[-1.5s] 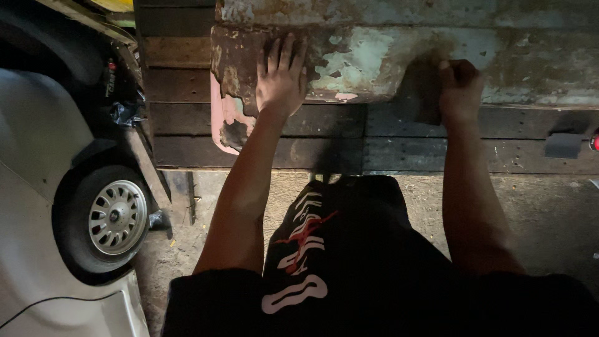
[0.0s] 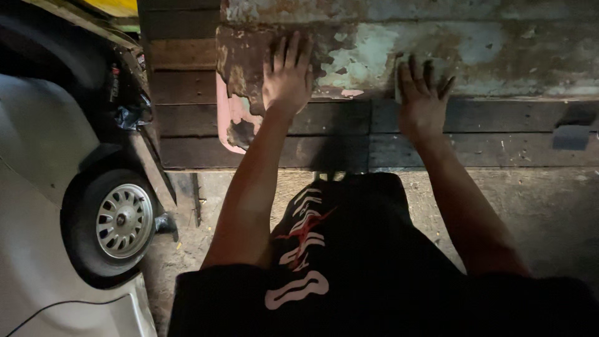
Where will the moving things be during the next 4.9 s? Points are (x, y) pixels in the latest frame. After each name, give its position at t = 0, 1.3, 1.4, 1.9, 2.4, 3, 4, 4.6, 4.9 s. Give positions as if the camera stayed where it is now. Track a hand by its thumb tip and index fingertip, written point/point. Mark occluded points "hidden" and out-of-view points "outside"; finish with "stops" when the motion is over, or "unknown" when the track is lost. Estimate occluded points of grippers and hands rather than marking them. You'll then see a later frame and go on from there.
gray-green sandpaper piece: (417, 79) (378, 101) (406, 101) (386, 105) (362, 100) (391, 101) (396, 95) (359, 79) (366, 88)
right hand: (402, 94)/(403, 67) (371, 120)/(363, 94) (379, 118)/(377, 90) (365, 120)/(364, 95) (360, 118)/(361, 92) (368, 115)/(375, 89) (373, 112)/(387, 82) (351, 110)/(357, 82) (347, 111)/(355, 86)

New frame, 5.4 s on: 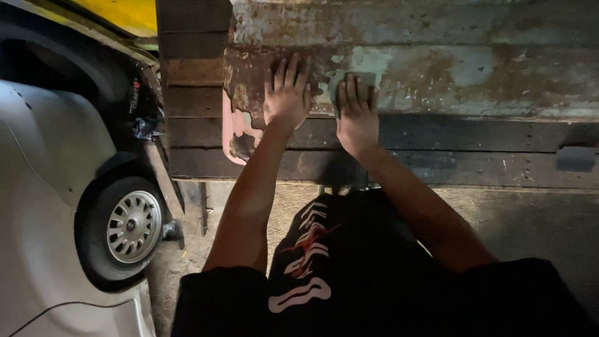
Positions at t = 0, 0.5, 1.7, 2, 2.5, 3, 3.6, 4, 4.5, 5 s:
gray-green sandpaper piece: (354, 92) (347, 85) (393, 81) (386, 100) (381, 104) (378, 99) (372, 98) (361, 53) (349, 53) (344, 50)
left hand: (307, 89)/(305, 61) (307, 90)/(306, 60) (308, 91)/(307, 60) (311, 88)/(308, 59) (317, 83)/(315, 54) (305, 77)/(289, 47) (296, 75)/(283, 48) stops
right hand: (344, 126)/(348, 97) (343, 113)/(342, 87) (374, 100)/(387, 70) (375, 112)/(379, 85) (376, 112)/(382, 85) (374, 111)/(374, 85) (368, 115)/(367, 90) (348, 75)/(343, 52) (343, 73)/(338, 50) (333, 63)/(332, 50)

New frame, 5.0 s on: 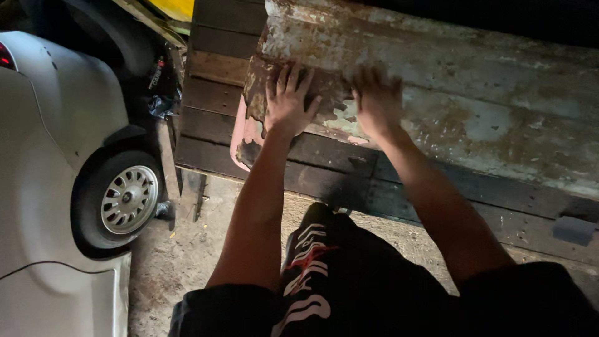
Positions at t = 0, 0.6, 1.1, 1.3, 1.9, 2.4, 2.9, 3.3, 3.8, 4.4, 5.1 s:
gray-green sandpaper piece: (369, 81) (367, 84) (375, 91) (377, 91) (373, 97) (366, 84) (367, 80) (371, 109) (373, 116) (362, 119) (368, 96)
right hand: (356, 92)/(357, 79) (354, 93)/(356, 75) (364, 109)/(365, 89) (365, 107)/(364, 87) (361, 112)/(361, 94) (357, 104)/(358, 81) (355, 94)/(357, 73) (359, 125)/(360, 104) (363, 131)/(362, 108) (355, 130)/(356, 111) (352, 107)/(355, 88)

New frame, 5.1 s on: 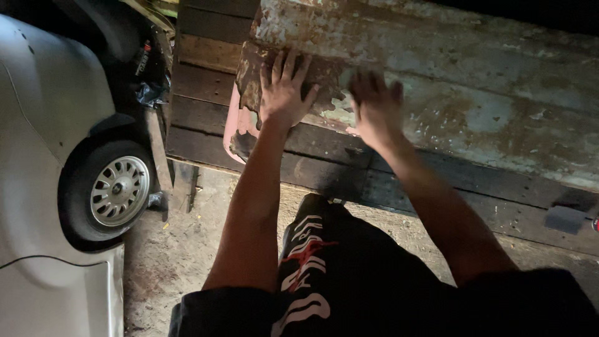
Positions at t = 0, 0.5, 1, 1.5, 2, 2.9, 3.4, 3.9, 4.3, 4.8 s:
gray-green sandpaper piece: (368, 87) (366, 97) (358, 110) (353, 109) (354, 109) (352, 115) (349, 121) (356, 125) (340, 93) (352, 75)
left hand: (317, 88)/(308, 54) (318, 87)/(309, 53) (316, 88)/(308, 55) (305, 81)/(298, 50) stops
right hand: (352, 98)/(354, 78) (352, 112)/(353, 88) (347, 119)/(347, 104) (341, 124)/(338, 101) (341, 119)/(341, 102) (346, 140)/(338, 114) (340, 142)/(334, 119) (343, 144)/(333, 123) (337, 116)/(330, 92) (342, 83)/(342, 60)

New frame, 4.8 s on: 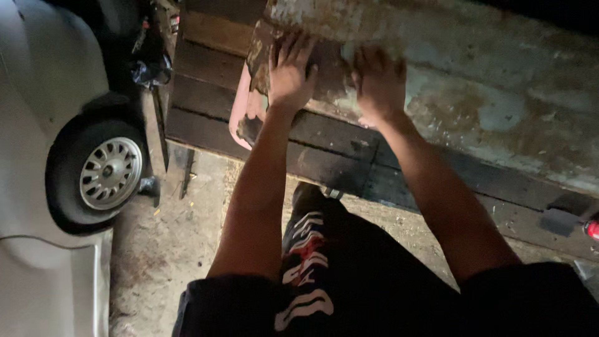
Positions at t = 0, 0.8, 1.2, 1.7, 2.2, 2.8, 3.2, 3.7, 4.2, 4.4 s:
gray-green sandpaper piece: (367, 63) (374, 90) (377, 74) (375, 65) (373, 73) (369, 67) (368, 103) (359, 101) (367, 103) (361, 95)
left hand: (314, 64)/(313, 31) (323, 71)/(322, 38) (326, 75)/(327, 44) stops
right hand: (356, 71)/(357, 47) (366, 112)/(368, 88) (364, 88)/(367, 65) (356, 80)/(366, 52) (363, 88)/(364, 66) (354, 78)/(359, 61) (356, 120)/(357, 96) (352, 121)/(348, 94) (356, 122)/(354, 97) (350, 125)/(348, 100)

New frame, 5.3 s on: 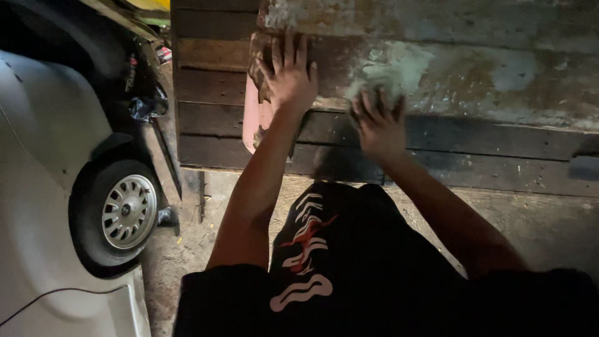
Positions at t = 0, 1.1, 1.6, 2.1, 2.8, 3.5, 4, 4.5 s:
gray-green sandpaper piece: (373, 103) (369, 95) (376, 91) (377, 103) (381, 75) (387, 58) (390, 68) (393, 84)
right hand: (358, 124)/(353, 103) (359, 118)/(351, 100) (360, 117)/(361, 95) (365, 121)/(359, 100) (369, 92)/(367, 69) (371, 72)/(374, 50) (376, 84)/(376, 61) (380, 100)/(377, 77)

